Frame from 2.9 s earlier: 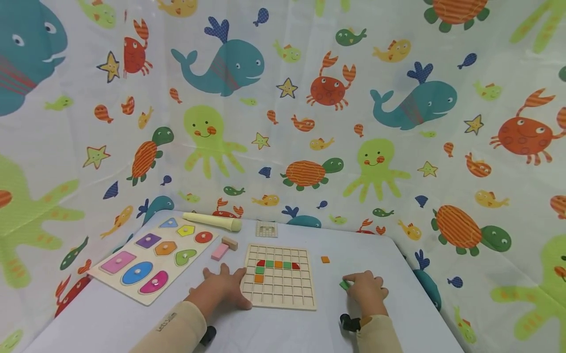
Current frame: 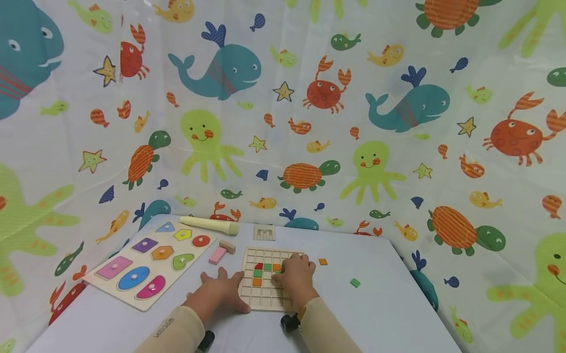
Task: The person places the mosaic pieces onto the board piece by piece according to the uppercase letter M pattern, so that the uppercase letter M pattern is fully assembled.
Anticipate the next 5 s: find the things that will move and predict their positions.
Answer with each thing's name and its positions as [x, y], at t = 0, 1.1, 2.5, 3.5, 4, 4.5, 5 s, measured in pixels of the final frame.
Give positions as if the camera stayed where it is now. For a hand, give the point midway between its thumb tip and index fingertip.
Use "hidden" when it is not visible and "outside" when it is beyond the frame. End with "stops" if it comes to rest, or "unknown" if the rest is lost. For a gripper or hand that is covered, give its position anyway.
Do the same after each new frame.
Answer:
right hand: [271, 279] [270, 280] [272, 279] [339, 274] [355, 281] [353, 286] [353, 288]

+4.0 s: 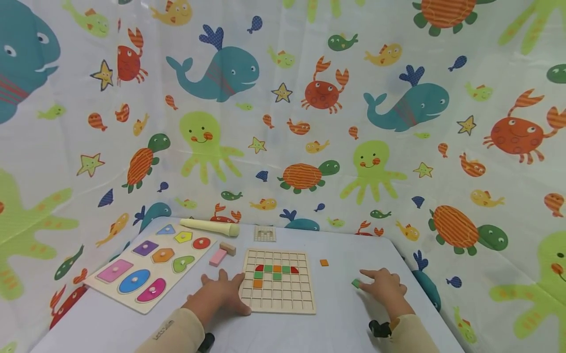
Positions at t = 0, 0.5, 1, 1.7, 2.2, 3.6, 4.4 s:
green square mosaic tile: [356, 282] [356, 282] [357, 283] [355, 283] [342, 280] [324, 282] [309, 278]
right hand: [356, 282] [354, 287] [354, 289] [352, 290] [340, 286] [320, 288] [303, 283]

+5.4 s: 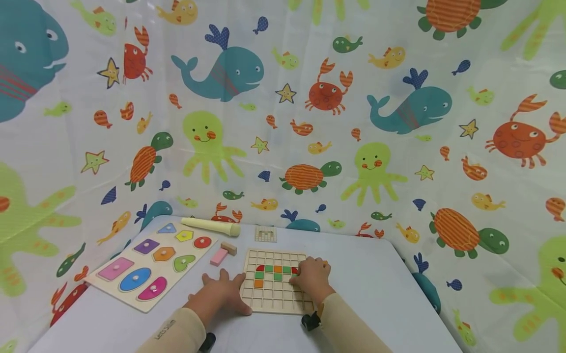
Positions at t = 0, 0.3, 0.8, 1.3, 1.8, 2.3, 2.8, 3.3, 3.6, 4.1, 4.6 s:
orange square mosaic tile: [325, 263] [325, 263] [325, 263] [325, 263] [325, 263] [325, 263] [325, 263] [324, 263] [322, 264] [314, 263] [301, 269]
right hand: [289, 283] [290, 283] [292, 282] [293, 281] [292, 282] [313, 271] [320, 270] [319, 269] [319, 270] [312, 268] [299, 267]

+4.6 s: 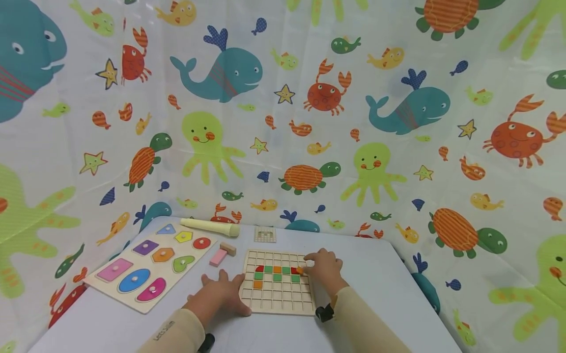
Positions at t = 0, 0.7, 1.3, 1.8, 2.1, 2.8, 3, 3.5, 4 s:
orange square mosaic tile: [301, 270] [298, 270] [301, 270] [299, 273] [298, 276] [296, 285] stops
right hand: [299, 267] [294, 273] [294, 275] [294, 280] [293, 283] [292, 292] stops

